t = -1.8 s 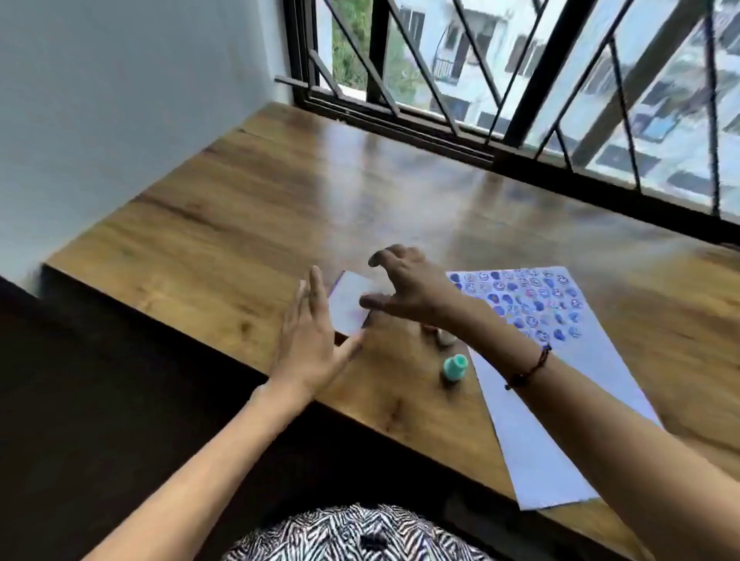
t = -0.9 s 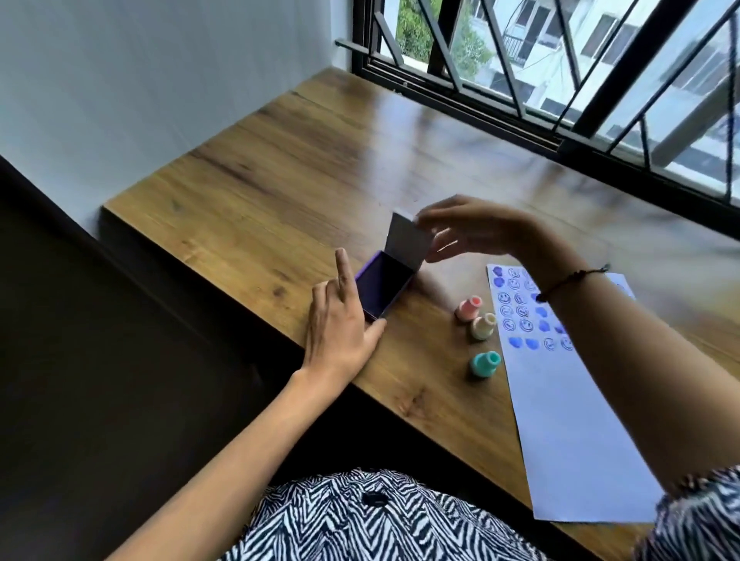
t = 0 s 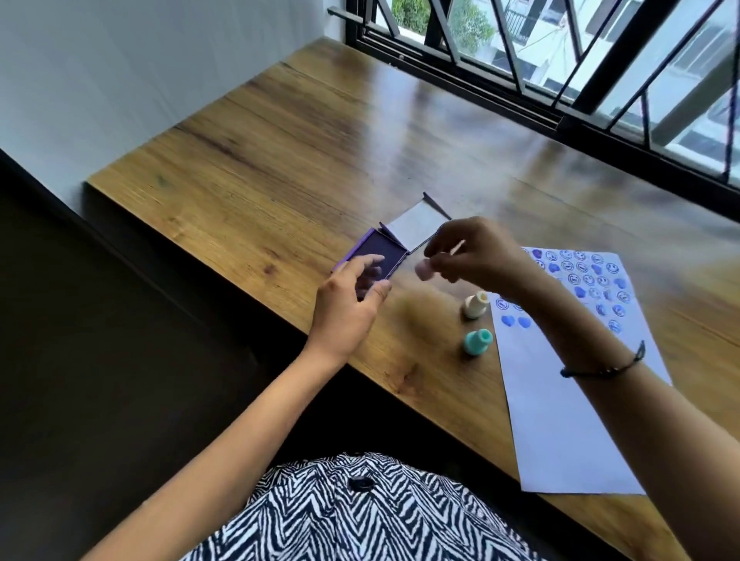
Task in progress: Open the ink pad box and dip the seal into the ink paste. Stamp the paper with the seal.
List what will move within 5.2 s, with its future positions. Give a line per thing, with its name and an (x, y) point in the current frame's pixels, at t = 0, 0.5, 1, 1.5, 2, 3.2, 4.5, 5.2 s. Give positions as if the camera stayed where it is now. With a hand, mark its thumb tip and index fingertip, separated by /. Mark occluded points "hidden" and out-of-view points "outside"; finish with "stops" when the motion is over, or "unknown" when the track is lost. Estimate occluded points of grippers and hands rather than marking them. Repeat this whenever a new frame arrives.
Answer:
pink stamp: (429, 267) (369, 256) (370, 233) (362, 248) (369, 254) (435, 260) (641, 321) (641, 321)
pink stamp cap: (422, 271) (366, 260) (345, 264) (336, 267) (335, 269) (364, 259) hidden hidden
left hand: (386, 280)/(384, 255) (367, 258)/(375, 263) (348, 256)/(351, 258) (338, 264)/(340, 261) (340, 269)/(342, 261) (375, 257)/(371, 245) (614, 374)/(612, 370) (618, 374)/(614, 373)
right hand: (426, 266)/(427, 260) (375, 257)/(374, 251) (387, 224)/(377, 226) (381, 242)/(370, 244) (383, 248)/(373, 249) (429, 257)/(428, 248) (647, 317)/(632, 312) (648, 317)/(630, 313)

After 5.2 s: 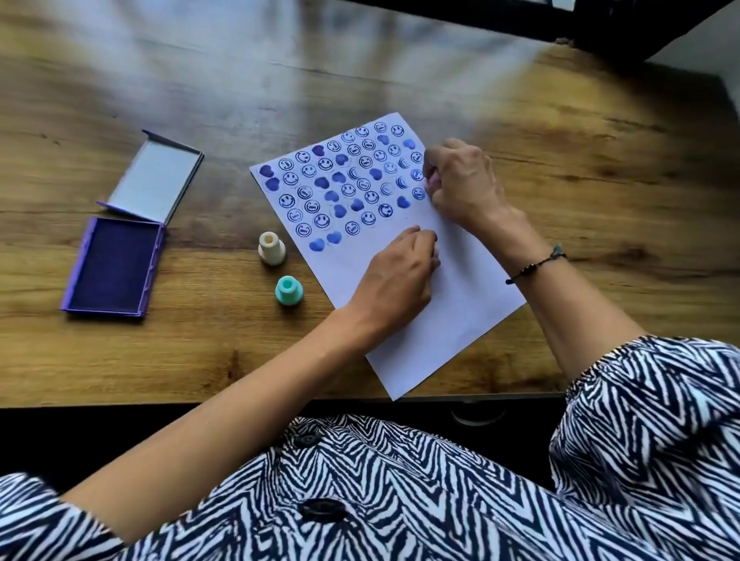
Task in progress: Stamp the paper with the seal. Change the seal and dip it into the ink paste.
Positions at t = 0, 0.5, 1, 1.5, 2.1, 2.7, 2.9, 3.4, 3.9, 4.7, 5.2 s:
pink stamp: (432, 182) (486, 168) (419, 204) (301, 194) (233, 211) stops
cream stamp: (271, 248) (271, 248) (271, 248) (271, 248) (262, 251) (98, 275) (22, 266) (101, 229) (110, 270) (239, 223) (334, 254)
pink stamp cap: hidden (432, 235) (399, 194) (297, 185) (272, 199) (250, 212) stops
cream stamp cap: (272, 256) (272, 256) (272, 256) hidden hidden (87, 283) (48, 280) (45, 297) (62, 298) (180, 268) hidden
left hand: (430, 247)/(429, 246) (433, 233)/(433, 220) (400, 198)/(398, 197) (282, 175)/(283, 183) (190, 242)/(190, 230) (67, 277)/(79, 286) (18, 277)/(33, 286) (26, 286)/(33, 303) (43, 288)/(52, 303) (161, 265)/(161, 258) (291, 235)/(290, 226)
right hand: (441, 173)/(428, 174) (475, 166)/(476, 161) (402, 196)/(413, 192) (294, 191)/(294, 184) (258, 241)/(248, 233) (99, 276)/(71, 269) (36, 253)/(9, 254) (98, 224)/(92, 226) (99, 251)/(88, 247) (224, 222)/(221, 205) (327, 252)/(328, 242)

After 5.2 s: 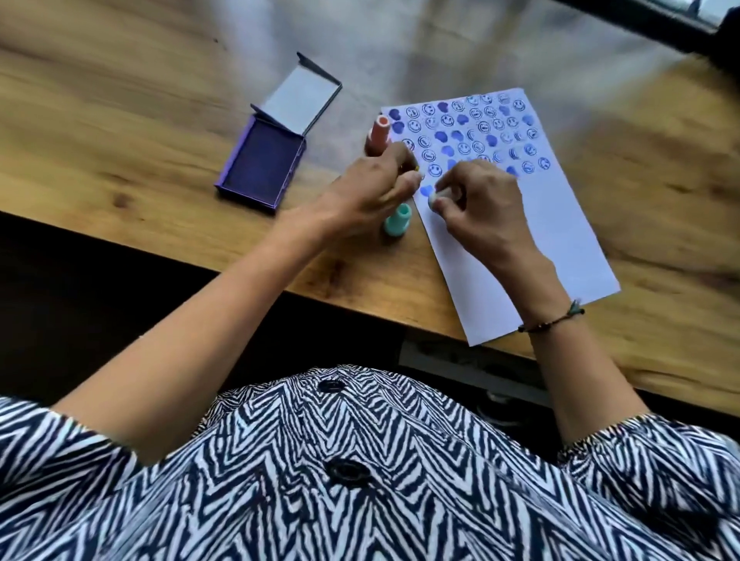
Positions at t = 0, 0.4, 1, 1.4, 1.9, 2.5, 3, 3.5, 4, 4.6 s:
cream stamp: (443, 199) (431, 209) (436, 201) (479, 172) (447, 149) (438, 155) (385, 158) stops
teal stamp: (398, 220) (398, 220) (398, 220) (398, 220) (398, 220) (398, 220) (398, 220) (398, 220) (297, 167) (257, 133)
cream stamp cap: hidden hidden hidden (416, 163) (408, 158) (418, 156) (376, 165) (381, 169) stops
teal stamp cap: (394, 228) (394, 228) (394, 228) (394, 228) (394, 228) (394, 228) (394, 228) (344, 202) (284, 171) (233, 166)
left hand: (417, 167)/(413, 162) (414, 162)/(409, 158) (419, 164)/(412, 161) (416, 151)/(419, 155) (400, 157)/(414, 152) (411, 158)/(426, 151) (368, 159)/(376, 154) (334, 179)/(344, 164) (280, 172)/(285, 160) (234, 165)/(233, 161)
right hand: (440, 194)/(441, 187) (434, 193)/(433, 185) (438, 193)/(432, 191) (463, 175)/(473, 162) (436, 144)/(443, 135) (420, 147)/(433, 140) (379, 155)/(382, 139) (381, 206)/(404, 180) (295, 171)/(284, 157) (263, 120)/(252, 123)

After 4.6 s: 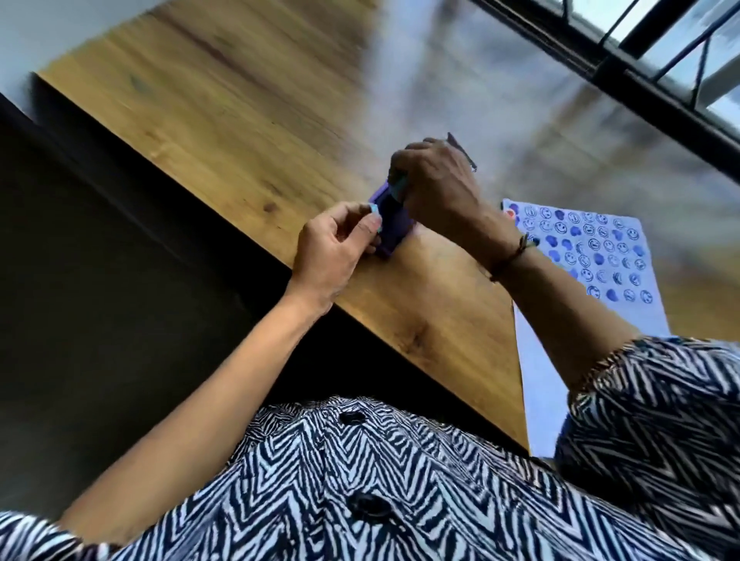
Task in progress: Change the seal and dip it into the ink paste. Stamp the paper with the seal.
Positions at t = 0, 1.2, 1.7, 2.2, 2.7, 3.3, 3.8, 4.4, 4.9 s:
teal stamp: (398, 189) (394, 223) (418, 215) (571, 304) (550, 303) (549, 300) (673, 307) (559, 305) (506, 283)
teal stamp cap: (375, 212) (370, 214) (370, 222) (536, 342) (532, 343) (535, 340) (534, 338) (525, 292) (489, 278)
left hand: (378, 213)/(379, 209) (373, 213)/(378, 212) (362, 202)/(371, 205) (539, 349)/(537, 324) (542, 351)/(529, 325) (545, 347)/(530, 325) (541, 345)/(537, 321) (523, 302)/(533, 286) (492, 282)/(492, 270)
right hand: (408, 181)/(397, 179) (391, 222)/(384, 213) (414, 218)/(406, 205) (565, 305)/(561, 292) (558, 297)/(555, 285) (561, 296)/(553, 285) (656, 304)/(663, 289) (544, 299)/(555, 290) (497, 281)/(500, 275)

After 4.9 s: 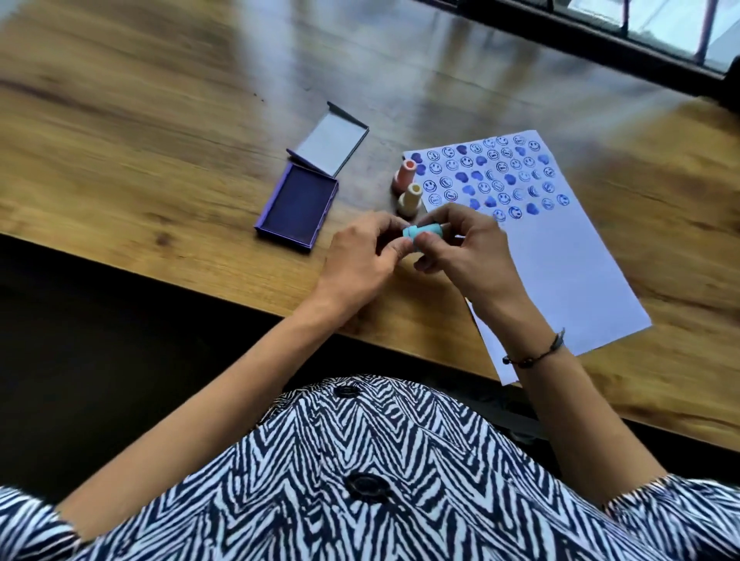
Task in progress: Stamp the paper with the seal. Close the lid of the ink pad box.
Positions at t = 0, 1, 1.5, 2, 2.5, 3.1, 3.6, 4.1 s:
white ink pad lid: (330, 141) (338, 66) (290, 122) (301, 203) (293, 248) (301, 204) (292, 207) (288, 202)
left hand: (412, 236)/(409, 226) (352, 95)/(313, 51) (313, 168)/(277, 127) (223, 188)/(230, 148) (240, 189)/(248, 158) (242, 197)/(253, 159) (241, 200)/(252, 162) (243, 201)/(254, 164)
right hand: (416, 234)/(416, 227) (369, 23)/(355, 81) (286, 130)/(295, 145) (305, 220)/(308, 162) (272, 290)/(304, 217) (280, 236)/(307, 186) (276, 240)/(299, 187) (266, 233)/(293, 182)

